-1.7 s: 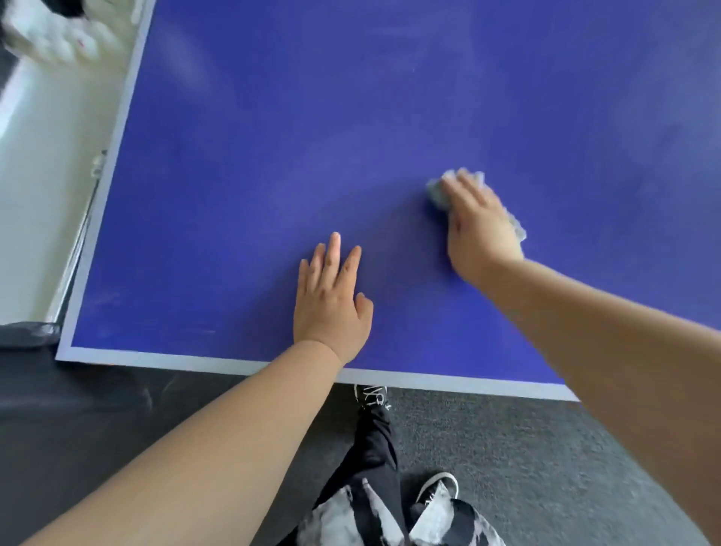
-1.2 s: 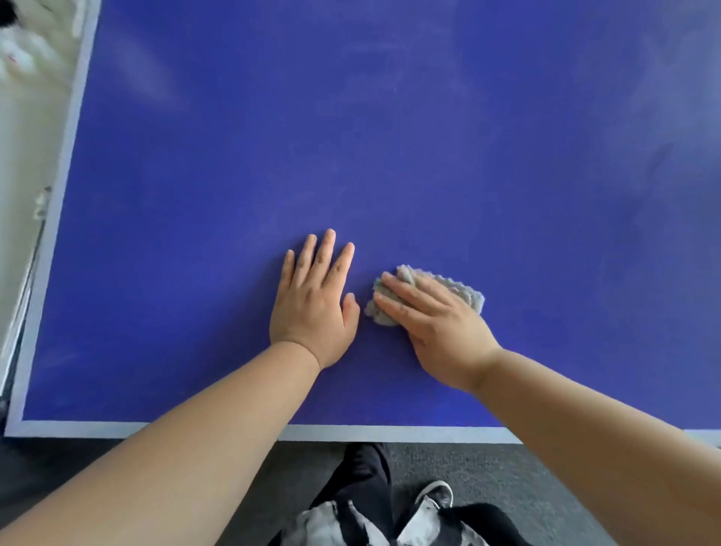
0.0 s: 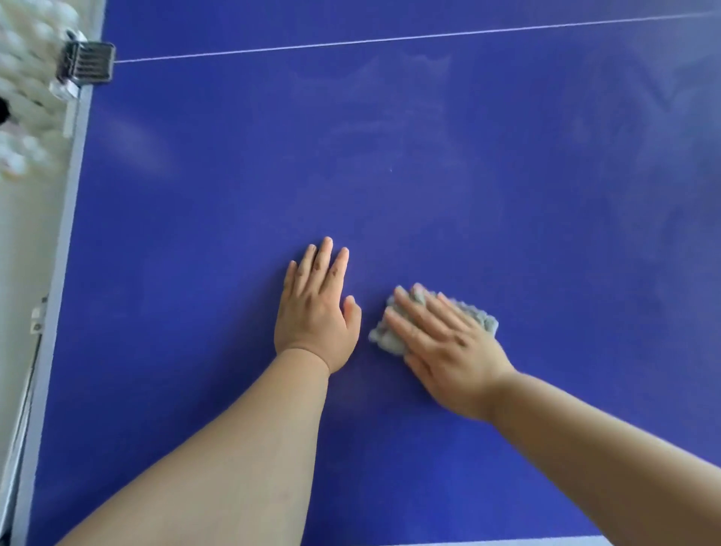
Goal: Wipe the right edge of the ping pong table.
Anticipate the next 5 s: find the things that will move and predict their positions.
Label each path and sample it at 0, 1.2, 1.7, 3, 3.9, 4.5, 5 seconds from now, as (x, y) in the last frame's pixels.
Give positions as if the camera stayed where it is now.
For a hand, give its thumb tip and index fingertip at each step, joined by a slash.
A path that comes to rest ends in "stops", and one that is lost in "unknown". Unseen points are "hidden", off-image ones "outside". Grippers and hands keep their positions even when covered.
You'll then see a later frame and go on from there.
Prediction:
gray cleaning cloth: (430, 322) (418, 275) (417, 280) (428, 158) (398, 39) (384, 79) (445, 91)
left hand: (345, 297)/(337, 248) (349, 299)/(338, 253) (355, 176)/(331, 138) (354, 181)/(331, 142) stops
right hand: (410, 345)/(394, 307) (398, 302)/(381, 266) (406, 304)/(383, 266) (422, 175)/(394, 152) (369, 59)/(363, 30) (363, 98)/(347, 79) (418, 110)/(416, 73)

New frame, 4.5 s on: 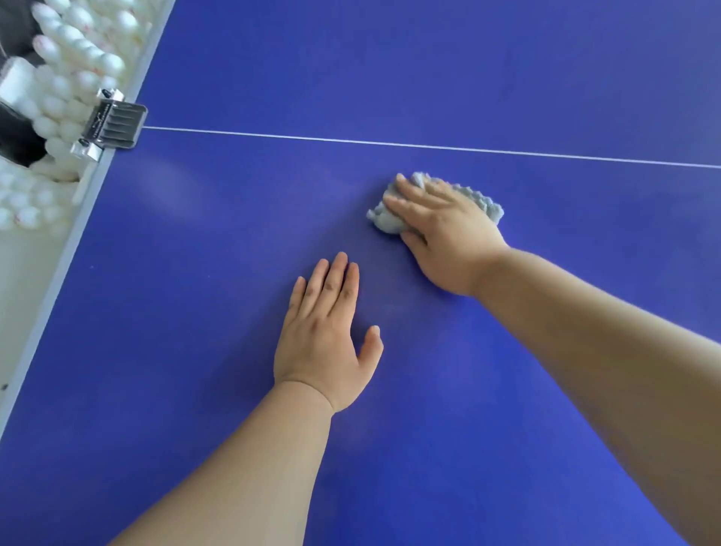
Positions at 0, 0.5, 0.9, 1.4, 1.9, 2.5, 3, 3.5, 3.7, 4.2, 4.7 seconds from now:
gray cleaning cloth: (433, 205) (509, 234) (557, 254) (457, 326) (449, 275) (430, 237) (404, 296) (420, 308) (424, 280) (421, 252) (418, 304)
left hand: (370, 325)/(347, 268) (370, 324)/(348, 265) (371, 323)/(348, 263) (325, 325)/(304, 273) (252, 356)/(224, 304) stops
right hand: (402, 224)/(387, 194) (469, 250)/(476, 202) (517, 266)/(528, 217) (419, 342)/(430, 291) (416, 293)/(425, 242) (394, 260)/(410, 200) (377, 322)/(390, 264) (380, 333)/(407, 271) (375, 300)/(414, 246) (372, 267)/(392, 219) (389, 327)/(393, 275)

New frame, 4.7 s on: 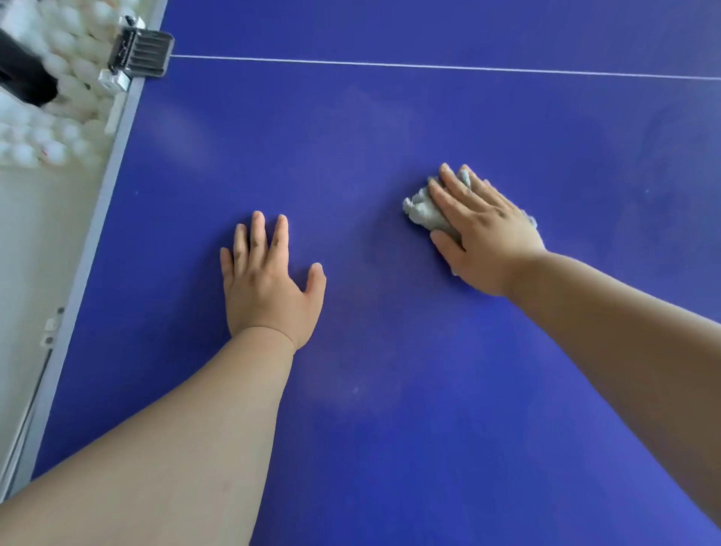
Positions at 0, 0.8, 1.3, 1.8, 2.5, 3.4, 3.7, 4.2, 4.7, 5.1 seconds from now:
gray cleaning cloth: (464, 207) (425, 378) (433, 289) (447, 273) (584, 263) (405, 544) (472, 383) outside outside (438, 534)
left hand: (312, 265)/(277, 222) (315, 417)/(294, 359) (321, 439)/(291, 379) (323, 440)/(292, 381) (321, 440)/(292, 380) (322, 443)/(292, 381) (322, 445)/(293, 381) outside/(259, 505) (248, 542)/(205, 484) (246, 528)/(202, 473)
right hand: (438, 230)/(437, 185) (399, 417)/(387, 349) (384, 320)/(400, 258) (422, 281)/(418, 238) (537, 257)/(568, 217) outside/(358, 517) (424, 395)/(443, 338) outside outside outside/(403, 478)

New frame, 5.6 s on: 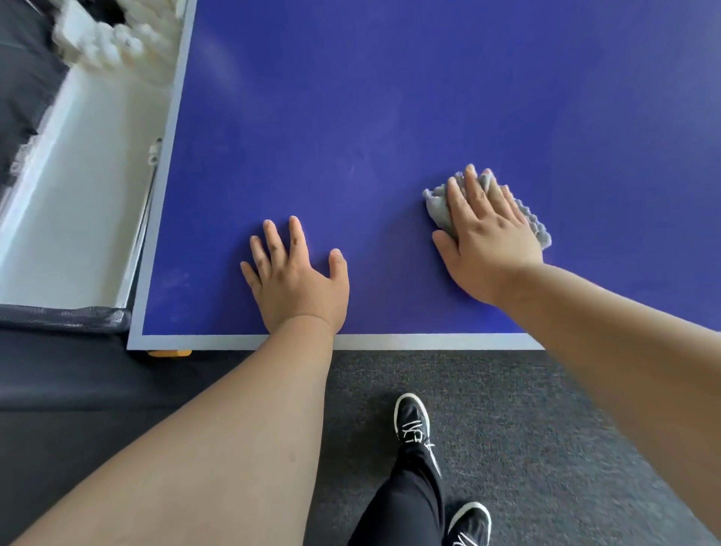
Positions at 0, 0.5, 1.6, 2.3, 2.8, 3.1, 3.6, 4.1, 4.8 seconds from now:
gray cleaning cloth: (484, 212) (456, 208) (382, 220) (384, 173) (364, 220) (343, 334) (362, 238) (416, 121) (401, 101)
left hand: (331, 253)/(289, 222) (332, 254)/(291, 223) (273, 221)/(236, 193) (272, 220)/(235, 191) (271, 218)/(234, 190) (273, 218)/(235, 188) (273, 219)/(235, 189) (271, 218)/(234, 189) (328, 101)/(317, 68)
right hand: (442, 228)/(455, 183) (420, 225)/(440, 176) (371, 251)/(358, 192) (365, 190)/(367, 143) (339, 243)/(337, 199) (327, 369)/(299, 324) (338, 261)/(334, 220) (382, 131)/(397, 94) (374, 121)/(378, 89)

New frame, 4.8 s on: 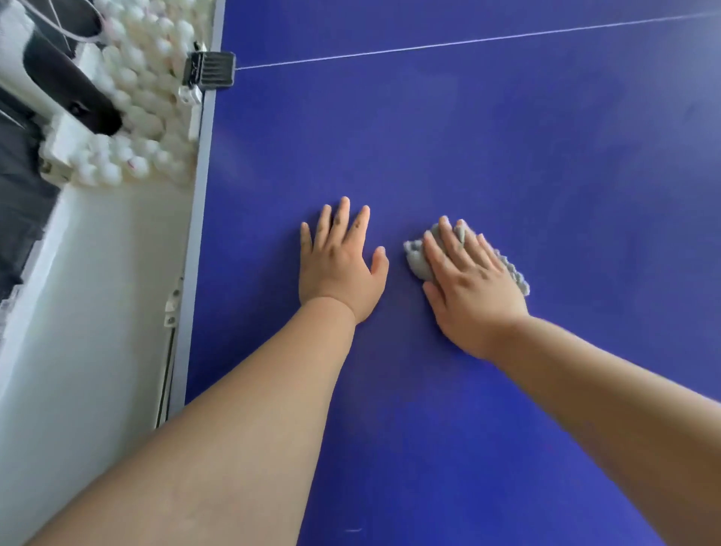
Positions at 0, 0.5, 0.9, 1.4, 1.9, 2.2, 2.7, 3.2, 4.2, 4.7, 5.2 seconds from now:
gray cleaning cloth: (463, 259) (480, 186) (459, 238) (447, 294) (480, 114) (463, 228) (434, 140) (400, 80) (392, 95) (418, 213) (395, 262)
left hand: (375, 248)/(358, 208) (376, 252)/(358, 209) (374, 251)/(359, 209) (369, 247)/(361, 212) (371, 167)/(344, 142) (373, 167)/(344, 142) (370, 169)/(345, 143) (367, 170)/(341, 143) (360, 178)/(328, 146) (312, 264)/(283, 229) (319, 268)/(288, 228)
right hand: (434, 280)/(432, 239) (445, 198)/(457, 160) (433, 268)/(429, 224) (424, 332)/(407, 282) (447, 123)/(464, 86) (448, 257)/(424, 223) (418, 160)/(406, 129) (379, 99)/(373, 67) (369, 110)/(364, 76) (399, 229)/(386, 193) (380, 293)/(356, 258)

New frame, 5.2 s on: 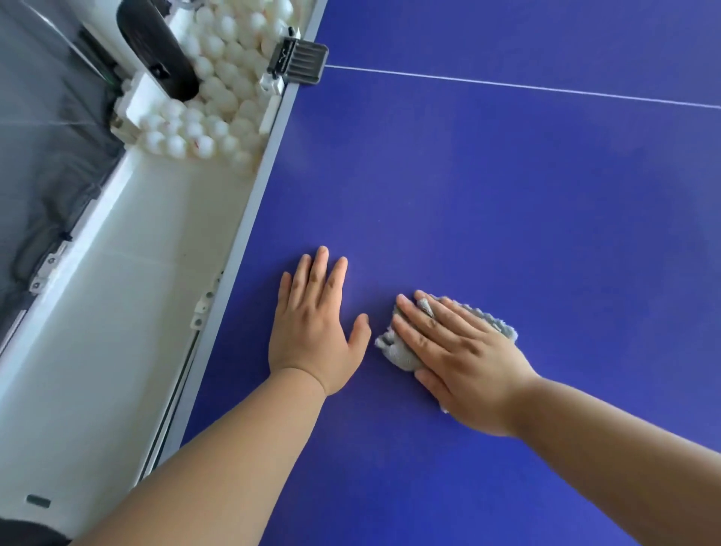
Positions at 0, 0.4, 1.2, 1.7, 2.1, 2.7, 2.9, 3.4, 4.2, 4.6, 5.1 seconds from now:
gray cleaning cloth: (442, 335) (452, 261) (425, 405) (405, 394) (411, 390) (396, 444) outside outside outside (326, 528) (387, 341)
left hand: (359, 314)/(337, 259) (360, 314)/(336, 260) (358, 311)/(337, 258) (331, 355)/(329, 319) (267, 496)/(274, 429) (264, 496)/(272, 429) (258, 497)/(273, 431) (259, 497)/(272, 433) (255, 502)/(271, 431) (258, 496)/(272, 432) (287, 352)/(288, 303)
right hand: (417, 365)/(400, 316) (422, 279)/(422, 233) (395, 431)/(385, 375) (365, 418)/(367, 360) (372, 402)/(389, 343) (356, 452)/(378, 389) outside/(310, 509) outside/(312, 522) outside outside/(294, 479) (346, 352)/(366, 304)

